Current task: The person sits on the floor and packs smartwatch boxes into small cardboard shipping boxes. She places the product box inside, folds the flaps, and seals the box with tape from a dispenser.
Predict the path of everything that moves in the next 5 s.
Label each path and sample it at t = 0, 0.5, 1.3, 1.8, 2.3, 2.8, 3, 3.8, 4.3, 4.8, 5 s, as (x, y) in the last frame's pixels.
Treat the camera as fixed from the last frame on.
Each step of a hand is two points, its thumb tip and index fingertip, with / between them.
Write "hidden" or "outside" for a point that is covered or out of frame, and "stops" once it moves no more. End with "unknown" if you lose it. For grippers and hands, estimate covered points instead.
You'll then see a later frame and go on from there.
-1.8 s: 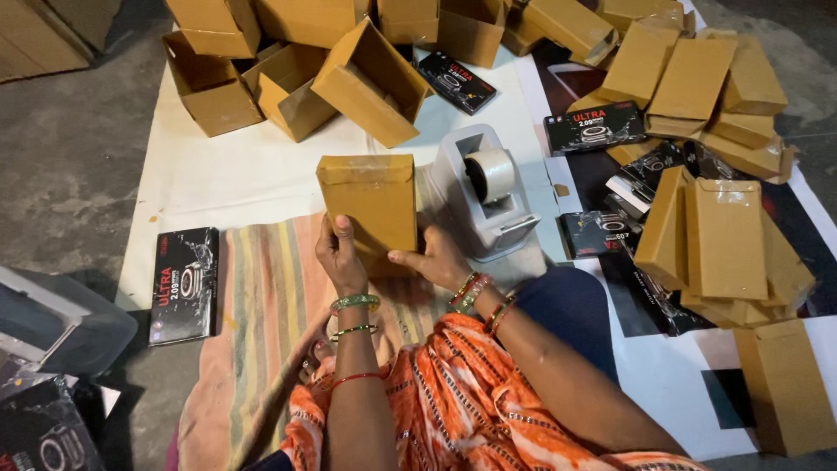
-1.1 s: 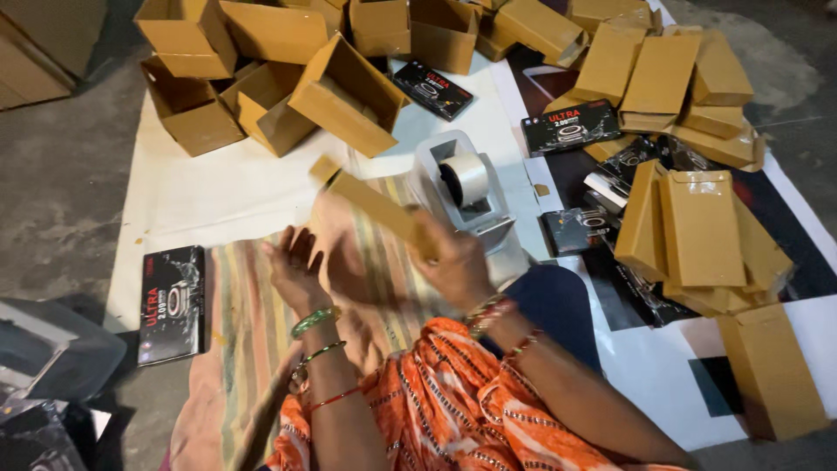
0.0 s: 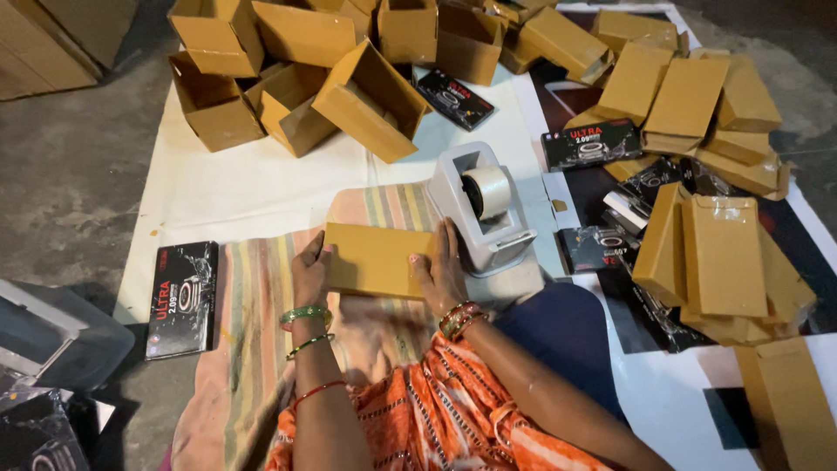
taped brown cardboard shipping box: (379, 260) (379, 258) (384, 247) (378, 249) (376, 247) (378, 253) (378, 251) (400, 239) (745, 164) (726, 242) (726, 241)
left hand: (330, 243)/(326, 231) (302, 233)/(309, 225) (343, 239)/(314, 218) (380, 235)/(340, 211) (403, 250)/(367, 230) (332, 238)/(325, 250) (331, 249)/(330, 244) (334, 252)/(321, 209) (355, 249)/(351, 242) (362, 253)/(358, 246) (373, 252)/(370, 245)
right hand: (415, 257)/(444, 221) (409, 255)/(441, 212) (370, 272)/(350, 235) (393, 242)/(408, 203) (405, 253)/(434, 218) (407, 259)/(435, 222) (409, 256)/(437, 221) (451, 225)/(452, 217) (805, 211)/(786, 207) (702, 246)/(736, 235) (610, 215)/(622, 198)

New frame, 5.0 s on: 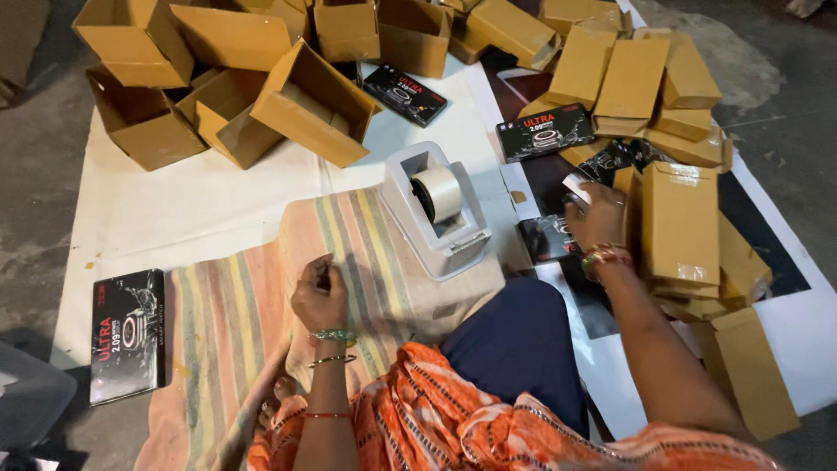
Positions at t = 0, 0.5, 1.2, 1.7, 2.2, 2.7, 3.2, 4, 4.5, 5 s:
black ULTRA smartwatch box lid: (607, 161) (601, 155) (569, 163) (515, 122) (302, 238) (311, 261) (329, 240) (352, 239) (350, 236) (315, 228)
white smartwatch box tray: (578, 187) hidden hidden (511, 142) (307, 252) (315, 275) (332, 281) (290, 283) (287, 281) (349, 256)
black smartwatch body: hidden hidden hidden hidden hidden hidden hidden (343, 289) (341, 289) (391, 281)
black watch straps: hidden hidden hidden hidden hidden hidden (320, 272) (269, 287) (265, 284) (323, 248)
white charging cable with round puck: hidden hidden hidden hidden hidden hidden hidden (282, 254) (277, 246) (351, 220)
brown cardboard shipping box with open flap: (578, 150) (578, 150) (534, 141) (499, 137) stops
closed black ULTRA smartwatch box: (545, 132) (545, 132) (516, 123) (468, 114) stops
flat brown cardboard shipping box: (581, 67) (581, 67) (562, 75) (564, 66) stops
flat brown cardboard shipping box: (630, 81) (630, 81) (601, 86) (604, 95) stops
left hand: (331, 264)/(328, 257) (340, 263)/(337, 254) (341, 263)/(339, 255) (341, 262)/(338, 254) (255, 271)/(293, 252) (278, 268)/(294, 255) (299, 257)/(307, 262) (254, 274)/(252, 272) (239, 275)/(239, 269) (302, 242)/(288, 228)
right hand: (572, 204)/(582, 186) (550, 180)/(579, 153) (524, 170)/(532, 171) (517, 143)/(524, 94) (330, 306)/(314, 273) (331, 315)/(346, 242) (349, 279)/(369, 234) (363, 295)/(364, 238) (365, 284)/(370, 249) (399, 262)/(357, 267)

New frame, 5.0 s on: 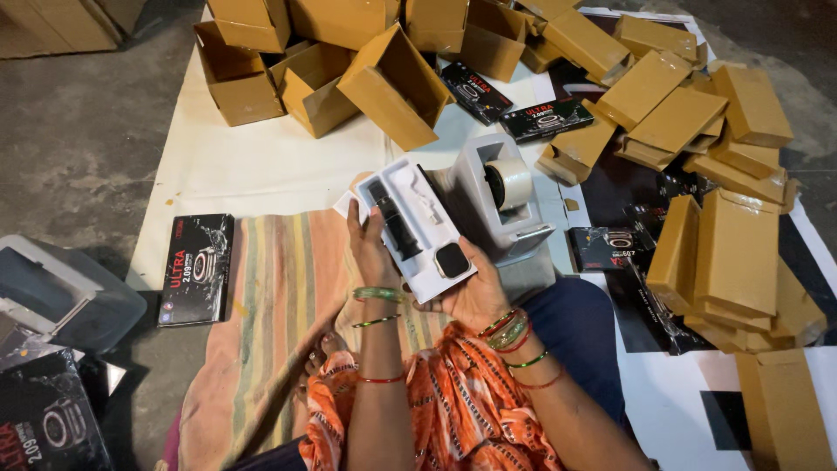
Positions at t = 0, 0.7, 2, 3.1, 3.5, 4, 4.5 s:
white smartwatch box tray: (415, 232) (417, 213) (427, 222) stops
black smartwatch body: (451, 260) hidden (423, 329) (430, 285) (458, 250) (463, 244) (450, 252)
black watch straps: (394, 220) (386, 224) (319, 230) (327, 231) (333, 228) (349, 226) (352, 223)
white charging cable with round puck: (424, 198) (373, 210) (293, 232) (304, 231) (311, 227) (327, 220) (333, 219)
left hand: (373, 212)/(359, 198) (369, 221)/(387, 201) (285, 233)/(297, 214) (294, 231)/(309, 213) (301, 226)/(317, 208) (319, 222)/(336, 205) (324, 218)/(342, 203)
right hand: (467, 242)/(424, 241) (409, 268)/(418, 218) (429, 336)/(414, 318) (440, 304)/(419, 277) (464, 249)/(460, 244) (469, 240)/(476, 235) (456, 253)/(468, 244)

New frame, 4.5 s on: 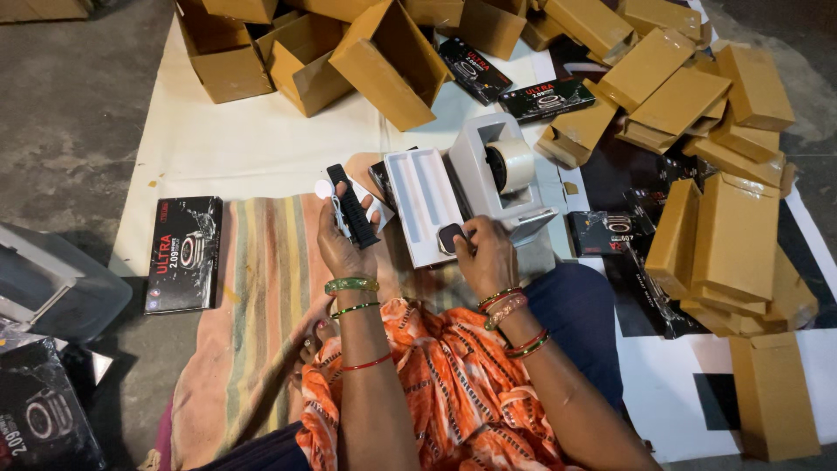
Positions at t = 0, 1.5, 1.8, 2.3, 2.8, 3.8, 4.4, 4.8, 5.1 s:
black watch straps: (352, 207) (430, 182) (418, 189) (404, 204) (405, 205) (405, 201) (400, 197) stops
white charging cable with round puck: (332, 201) (337, 225) (356, 218) (352, 216) (357, 216) (350, 214) (348, 214) (361, 216) (403, 190)
left hand: (323, 200)/(341, 185) (325, 218)/(342, 208) (344, 208)/(364, 206) (343, 210)/(361, 206) (349, 212)/(363, 204) (346, 215)/(360, 209) (345, 215)/(360, 209) (354, 210)/(368, 205) (397, 203)/(396, 189)
right hand: (458, 240)/(470, 230) (436, 204)/(451, 198) (422, 200)/(426, 191) (428, 239)/(408, 217) (427, 212)/(425, 191) (414, 220)/(392, 174) (412, 185)/(409, 178) (419, 214)/(412, 206) (415, 193)/(410, 178)

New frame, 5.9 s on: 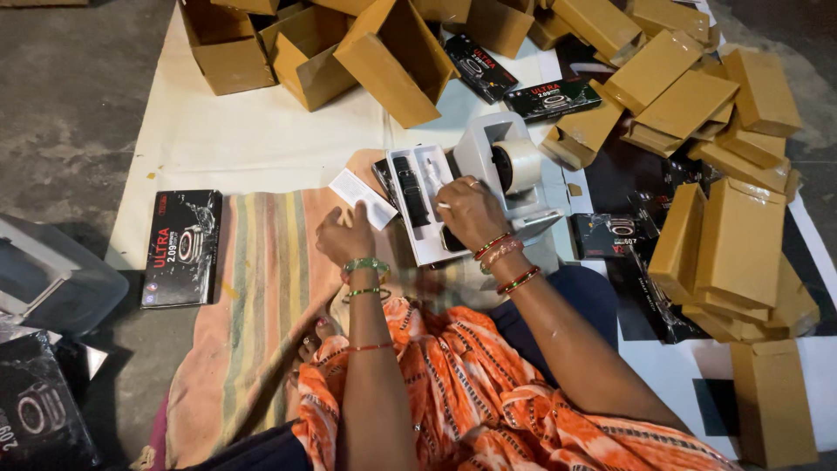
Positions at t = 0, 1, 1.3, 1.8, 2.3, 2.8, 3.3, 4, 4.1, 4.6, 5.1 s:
black ULTRA smartwatch box lid: (385, 179) (385, 179) (385, 179) (385, 179) (426, 201) (428, 224) (429, 219) (417, 209) (408, 207) (404, 209) (400, 216)
white smartwatch box tray: (429, 204) (429, 204) (429, 204) (426, 203) (360, 199) (334, 199) (324, 200) (390, 229) stops
black smartwatch body: (452, 238) (452, 238) (452, 238) (452, 238) (387, 237) (371, 229) (363, 230) hidden hidden hidden hidden
black watch straps: (411, 192) (411, 192) (411, 192) (411, 192) (344, 184) (313, 190) (306, 192) hidden hidden hidden hidden
white folded paper leaflet: (362, 198) (436, 177) (442, 178) (432, 182) (369, 179) (339, 177) (332, 179) hidden hidden hidden hidden
left hand: (361, 203)/(338, 210) (434, 190)/(426, 191) (406, 190)/(401, 190) (408, 217)/(396, 221) (340, 213)/(335, 219) (319, 217)/(317, 228) (310, 220)/(308, 222) (363, 211)/(348, 215) (359, 182)/(341, 178) (358, 179)/(351, 178) (349, 188)/(347, 195)
right hand: (442, 202)/(442, 200) (450, 194)/(457, 185) (456, 186)/(456, 176) (443, 198)/(442, 184) (407, 274)/(434, 209) (431, 286)/(438, 229) (453, 265)/(449, 226) (457, 259)/(437, 222) (448, 259)/(427, 223) (414, 272)/(415, 217) (404, 273)/(392, 224)

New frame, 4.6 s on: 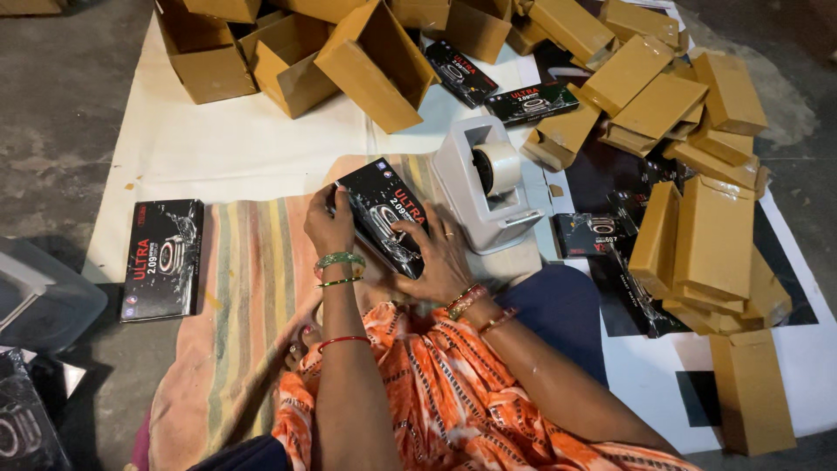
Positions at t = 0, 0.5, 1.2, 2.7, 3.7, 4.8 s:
black ULTRA smartwatch box lid: (386, 216) (382, 223) (378, 227) (392, 224) (389, 223) (416, 234)
brown cardboard shipping box with open flap: (561, 130) (561, 130) (561, 130) (561, 130) (605, 133) (271, 198)
left hand: (340, 188)/(333, 187) (330, 197)/(330, 203) (335, 207)/(330, 219) (461, 234)/(396, 190) (458, 235)/(395, 193) (280, 206)/(273, 208)
right hand: (397, 279)/(396, 224) (388, 280)/(374, 232) (367, 266)/(360, 225) (533, 168)/(531, 162) (634, 147)/(644, 153) (421, 294)/(458, 227)

